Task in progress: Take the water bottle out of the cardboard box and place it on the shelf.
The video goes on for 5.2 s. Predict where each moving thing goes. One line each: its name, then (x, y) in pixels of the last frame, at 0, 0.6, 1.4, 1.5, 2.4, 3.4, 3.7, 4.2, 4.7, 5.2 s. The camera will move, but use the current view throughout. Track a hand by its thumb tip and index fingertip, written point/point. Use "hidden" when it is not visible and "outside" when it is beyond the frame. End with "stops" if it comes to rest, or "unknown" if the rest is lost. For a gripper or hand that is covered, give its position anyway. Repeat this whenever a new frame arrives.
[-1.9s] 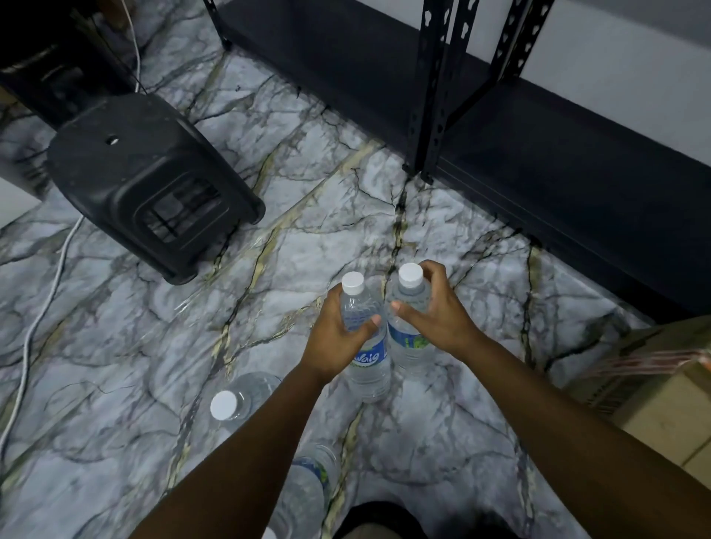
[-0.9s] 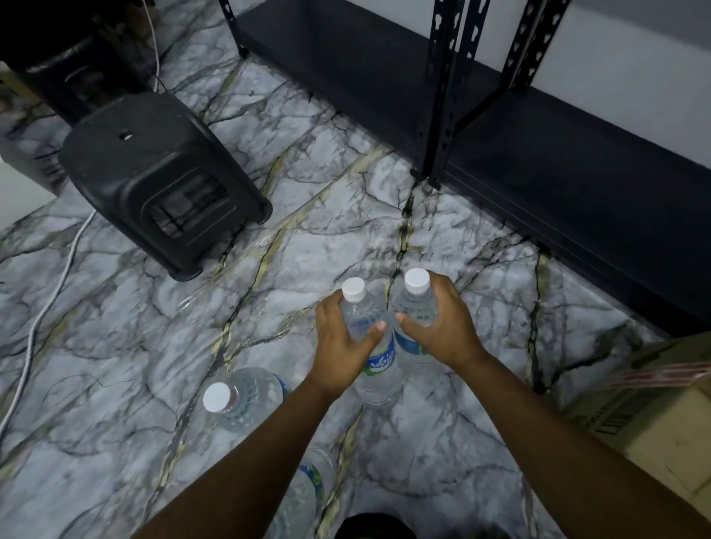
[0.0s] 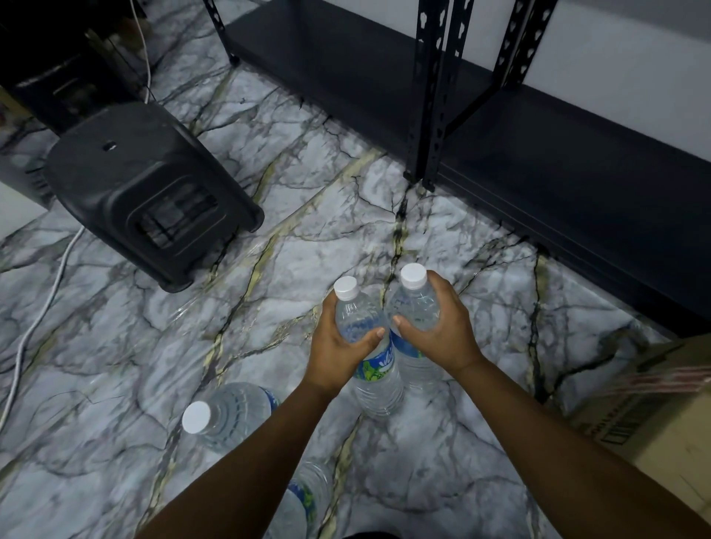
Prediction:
clear water bottle with blue label: (370, 351) (394, 378) (494, 427) (562, 462) hidden hidden hidden hidden hidden hidden
clear water bottle with blue label: (416, 332) (457, 373) (670, 482) outside hidden hidden hidden hidden hidden hidden
left hand: (385, 328)/(352, 286) (415, 328)/(389, 281) (562, 347)/(539, 265) (646, 371)/(627, 276) unknown
right hand: (395, 318)/(417, 273) (429, 329)/(458, 285) (628, 372)/(710, 313) outside unknown

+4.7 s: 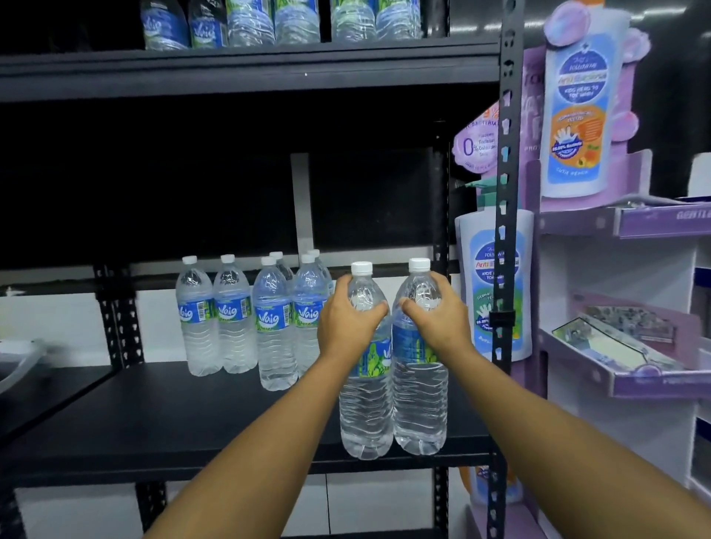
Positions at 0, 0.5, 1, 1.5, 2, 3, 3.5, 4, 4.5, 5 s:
clear water bottle with blue label: (366, 365) (365, 354) (366, 353) (365, 350) (365, 348) (362, 324) (364, 315) (367, 310) stops
clear water bottle with blue label: (420, 360) (412, 349) (413, 348) (414, 345) (415, 343) (403, 320) (401, 311) (400, 306) stops
left hand: (383, 301)/(350, 275) (383, 291)/(352, 271) (386, 314)/(347, 283) (389, 367)/(337, 329) (387, 400)/(345, 361) (373, 366)/(343, 336) (375, 354)/(347, 327) (377, 346)/(350, 321) stops
right hand: (402, 299)/(421, 274) (391, 296)/(412, 271) (393, 304)/(419, 280) (399, 375)/(421, 340) (408, 398)/(428, 352) (395, 362)/(414, 330) (394, 351)/(411, 321) (395, 344)/(410, 317) (394, 339)/(410, 317) (393, 338)/(410, 317)

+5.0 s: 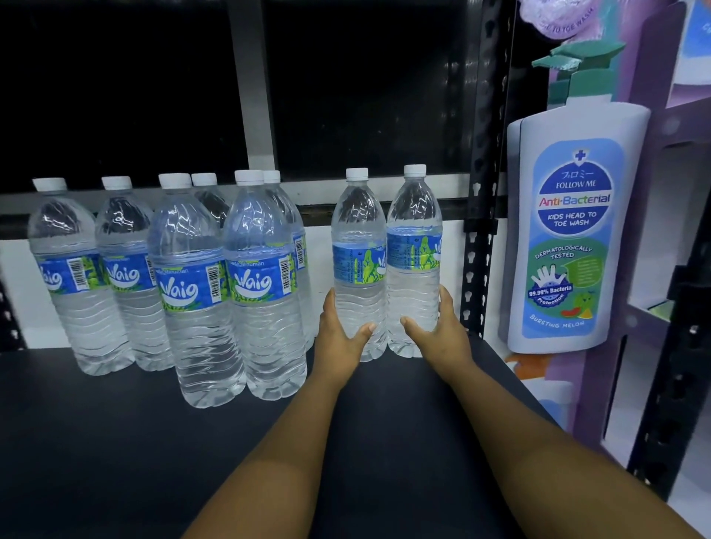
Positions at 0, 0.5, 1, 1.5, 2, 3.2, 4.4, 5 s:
left hand: (372, 323)/(332, 287) (376, 310)/(330, 277) (372, 310)/(329, 274) (377, 313)/(330, 275) (379, 316)/(330, 276) (370, 319)/(331, 277) (370, 369)/(348, 350) (356, 414)/(334, 374)
right hand: (402, 318)/(429, 284) (408, 309)/(434, 272) (399, 308)/(437, 272) (405, 311)/(440, 270) (402, 311)/(442, 268) (406, 315)/(444, 270) (414, 364)/(427, 342) (415, 404)/(433, 367)

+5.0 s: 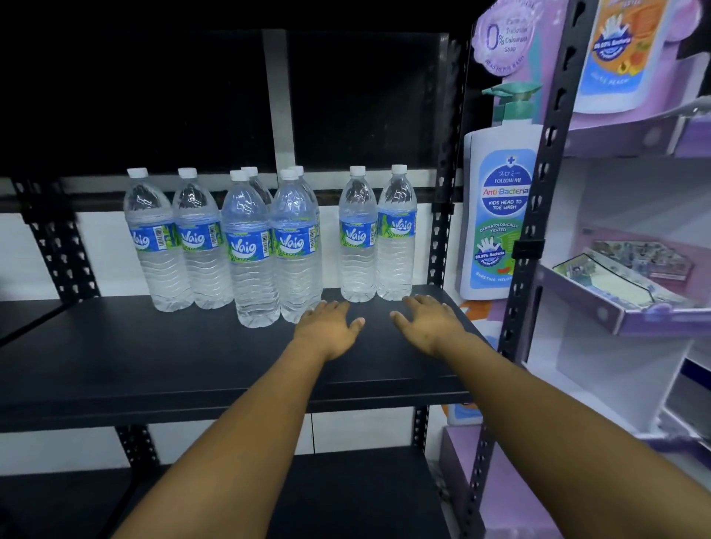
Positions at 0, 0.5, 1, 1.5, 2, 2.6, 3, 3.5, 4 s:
left hand: (361, 318)/(345, 301) (394, 347)/(370, 324) (393, 497)/(357, 453) outside outside unknown
right hand: (394, 312)/(405, 296) (434, 349)/(441, 327) (452, 487)/(454, 439) outside outside unknown

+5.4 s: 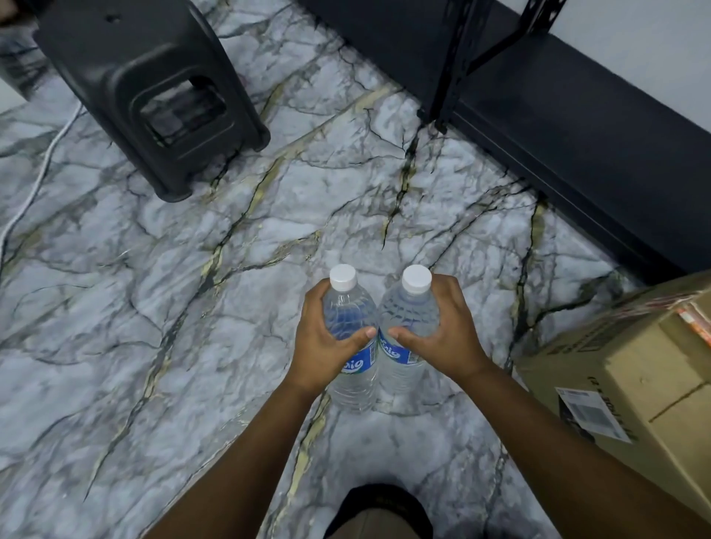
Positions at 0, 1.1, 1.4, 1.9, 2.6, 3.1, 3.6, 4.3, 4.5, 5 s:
clear water bottle with blue label: (405, 333) (434, 352) (473, 353) (681, 386) outside hidden hidden hidden hidden hidden
clear water bottle with blue label: (351, 342) (363, 356) (387, 348) (518, 349) outside hidden hidden hidden hidden hidden
left hand: (377, 326)/(339, 279) (385, 317)/(363, 270) (419, 302)/(397, 246) (596, 294)/(567, 201) unknown
right hand: (393, 327)/(413, 279) (410, 310)/(441, 268) (450, 297)/(480, 258) (661, 296)/outside unknown

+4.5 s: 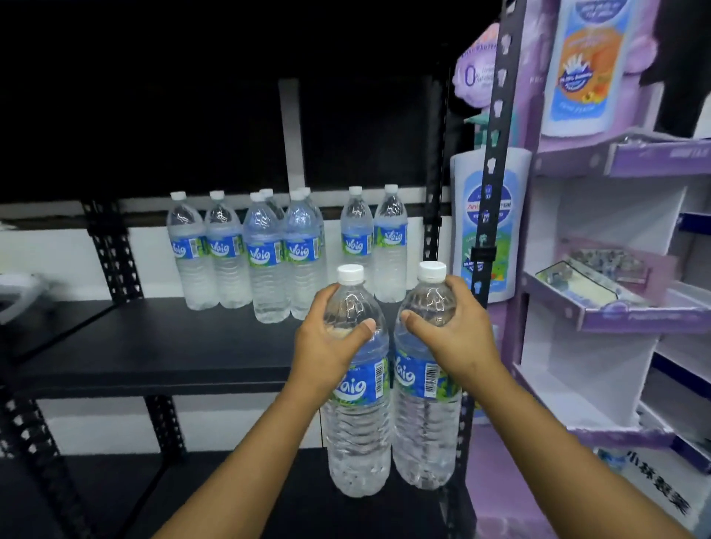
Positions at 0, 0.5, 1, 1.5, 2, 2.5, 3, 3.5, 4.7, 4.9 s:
clear water bottle with blue label: (428, 378) (411, 289) (404, 286) (400, 280) (400, 280) (403, 277) (402, 275) (396, 266) (392, 250) (391, 250)
clear water bottle with blue label: (357, 383) (350, 292) (353, 288) (353, 279) (352, 279) (352, 278) (352, 276) (351, 267) (354, 252) (354, 252)
left hand: (369, 322)/(348, 286) (366, 232)/(348, 202) (368, 233)/(350, 211) (363, 225)/(346, 207) (365, 232)/(341, 210) (369, 308)/(330, 270) (364, 327)/(333, 293) (359, 314)/(331, 284) (361, 293)/(341, 268) (361, 291)/(338, 268)
right hand: (402, 314)/(429, 282) (384, 216)/(416, 191) (380, 222)/(409, 206) (377, 222)/(399, 203) (380, 232)/(405, 204) (389, 321)/(420, 275) (394, 328)/(421, 290) (389, 314)/(411, 282) (386, 291)/(403, 266) (386, 291)/(402, 266)

